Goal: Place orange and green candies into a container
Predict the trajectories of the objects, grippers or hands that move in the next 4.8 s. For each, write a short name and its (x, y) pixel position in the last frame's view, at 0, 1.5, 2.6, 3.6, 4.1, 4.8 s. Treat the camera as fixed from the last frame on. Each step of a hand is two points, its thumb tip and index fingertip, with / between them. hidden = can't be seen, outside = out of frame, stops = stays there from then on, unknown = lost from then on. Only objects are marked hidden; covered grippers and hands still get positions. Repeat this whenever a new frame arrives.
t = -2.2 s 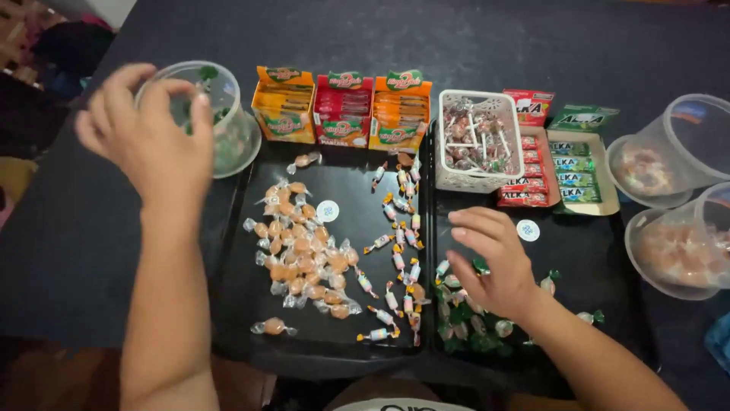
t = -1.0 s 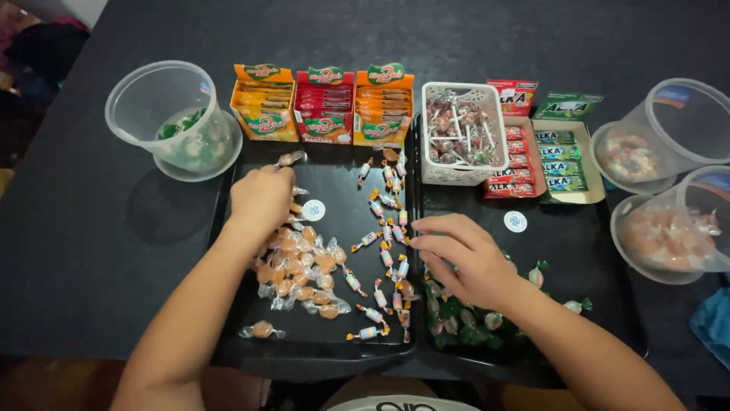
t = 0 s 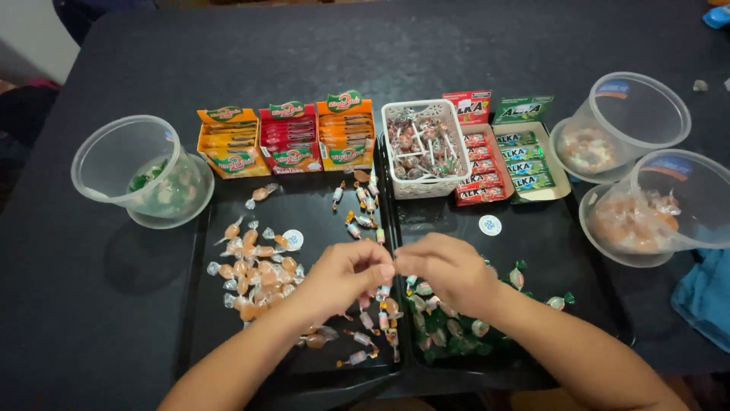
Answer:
orange wrapped candy: (394, 263) (559, 184) hidden hidden hidden hidden
green wrapped candy: (517, 277) (517, 277) (520, 273) (389, 257) (406, 281) (400, 257)
left hand: (391, 271)/(389, 272) (404, 285)/(412, 266) (407, 294)/(414, 280) (394, 257)/(391, 264) (403, 279)/(404, 280) (395, 253)/(395, 250)
right hand: (410, 262)/(391, 257) (574, 185)/(564, 185) (520, 285)/(509, 267) (398, 266)/(393, 256) (406, 270)/(399, 270) (410, 262)/(420, 248)

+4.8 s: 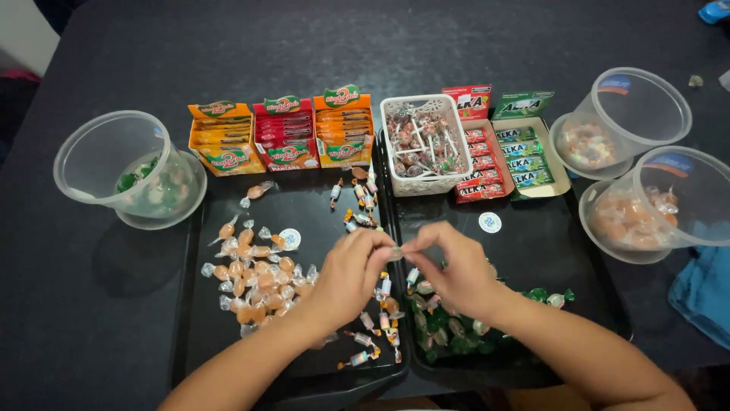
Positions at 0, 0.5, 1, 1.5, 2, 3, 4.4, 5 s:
green wrapped candy: (396, 252) (399, 262) (306, 178) hidden hidden hidden hidden hidden
orange wrapped candy: (277, 240) (277, 240) (277, 240) (277, 240) (274, 232) (378, 265) (648, 170) hidden
left hand: (390, 249)/(390, 245) (400, 269)/(404, 267) (290, 191)/(293, 181) (166, 169)/(146, 143) (273, 234)/(271, 229) (371, 263)/(374, 260) (397, 285)/(402, 275) (399, 288)/(405, 283)
right hand: (405, 258)/(416, 244) (414, 255)/(406, 252) (398, 251)/(388, 241) (391, 259)/(380, 255) (387, 260)/(382, 262) (386, 266)/(382, 267) (673, 178)/(665, 165) (564, 321)/(544, 284)

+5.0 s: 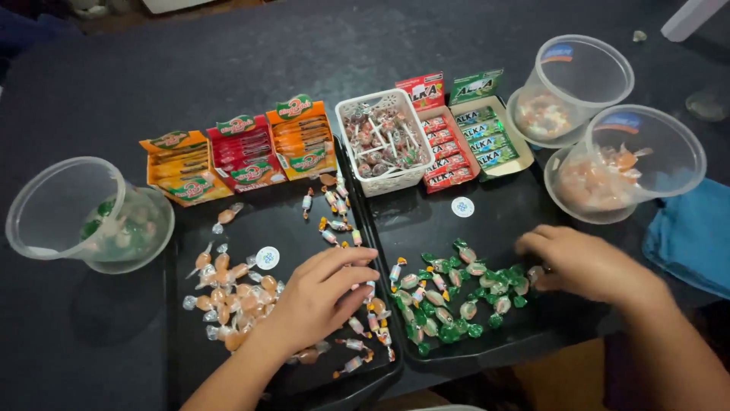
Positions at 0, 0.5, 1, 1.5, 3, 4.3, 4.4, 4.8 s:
green wrapped candy: (535, 273) (520, 244) (371, 260) (368, 280) hidden hidden hidden hidden
left hand: (369, 285)/(374, 279) (377, 283)/(376, 274) (367, 272)/(361, 264) (369, 281)/(374, 290) (269, 222)/(263, 216) (300, 267)/(308, 246) (302, 259)/(311, 240) (317, 253)/(315, 239)
right hand: (545, 288)/(521, 256) (523, 256)/(521, 243) (376, 269)/(375, 255) (375, 281)/(367, 282) (377, 251)/(376, 221) (367, 264)/(360, 259) (369, 259)/(364, 253) (370, 255)/(362, 228)

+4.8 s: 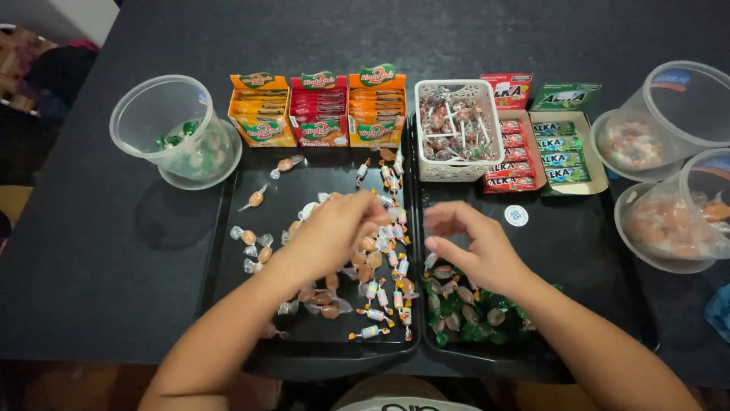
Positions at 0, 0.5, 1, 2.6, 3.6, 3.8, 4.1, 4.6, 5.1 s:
orange wrapped candy: (384, 213) (430, 235) (428, 246) hidden hidden hidden hidden hidden hidden
orange wrapped candy: hidden hidden hidden (348, 211) (428, 239) (428, 244) (430, 249) (425, 247) (430, 267)
left hand: (377, 227)/(378, 213) (425, 236)/(425, 231) (422, 224)/(436, 261) (333, 220)/(346, 200) (424, 240)/(432, 234) (422, 244)/(425, 240) (423, 248)/(424, 245) (418, 243)/(420, 248) (426, 269)/(426, 265)
right hand: (429, 243)/(426, 215) (432, 242)/(436, 230) (437, 257)/(435, 242) outside (431, 246)/(427, 233) (431, 253)/(428, 240) (433, 254)/(430, 246) (430, 255)/(424, 242) (434, 252)/(435, 272)

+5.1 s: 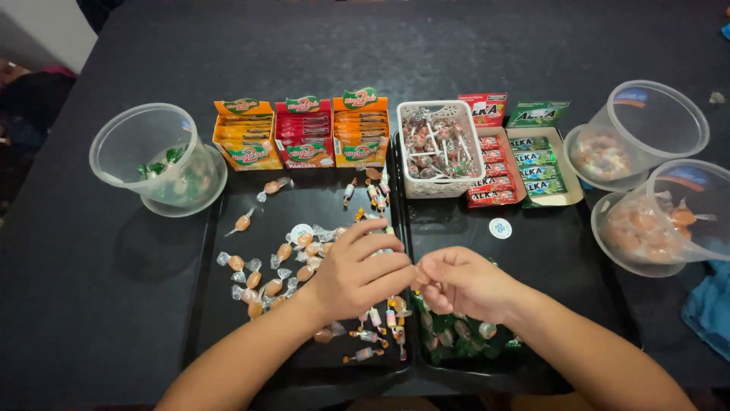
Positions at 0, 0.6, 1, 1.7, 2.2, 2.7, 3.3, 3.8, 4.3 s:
orange wrapped candy: (419, 275) (420, 275) (418, 272) (416, 271) (582, 169) hidden hidden hidden hidden
orange wrapped candy: hidden hidden hidden hidden hidden hidden hidden (341, 228) (390, 243)
left hand: (415, 277)/(415, 273) (422, 272)/(420, 275) (417, 266)/(418, 268) (415, 260)/(420, 259) (400, 241)/(403, 227) (318, 213)/(309, 192) (337, 271)/(347, 243) (331, 236)/(337, 221) (381, 247)/(396, 229)
right hand: (423, 261)/(424, 280) (423, 277)/(411, 281) (419, 274)/(412, 283) (439, 260)/(421, 258) (608, 176)/(593, 170) unknown

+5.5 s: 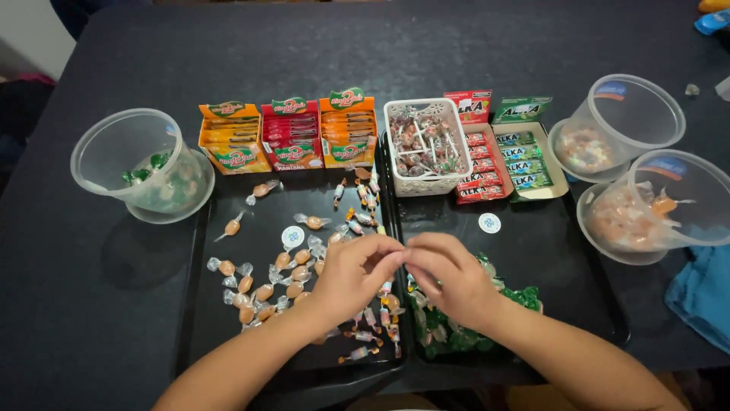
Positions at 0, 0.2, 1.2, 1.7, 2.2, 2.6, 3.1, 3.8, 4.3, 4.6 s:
orange wrapped candy: (405, 251) (406, 255) (405, 269) (407, 265) (404, 262) (403, 266) (697, 152) hidden hidden hidden
green wrapped candy: hidden hidden hidden hidden hidden hidden (492, 265) (488, 261) (486, 259) (449, 210)
left hand: (402, 255)/(403, 249) (405, 261)/(405, 246) (401, 278)/(398, 276) (403, 265)/(409, 265) (400, 257)/(399, 258) (403, 255)/(411, 261) (372, 226)/(374, 223) (370, 234)/(368, 226) (371, 234)/(372, 221) (387, 232)/(386, 214)
right hand: (410, 262)/(402, 250) (413, 258)/(407, 255) (414, 267)/(411, 275) (415, 264)/(397, 269) (422, 271)/(400, 260) (429, 274)/(409, 263) (712, 173)/(709, 150) (496, 303)/(471, 267) (489, 265)/(480, 244) (441, 221)/(436, 194)

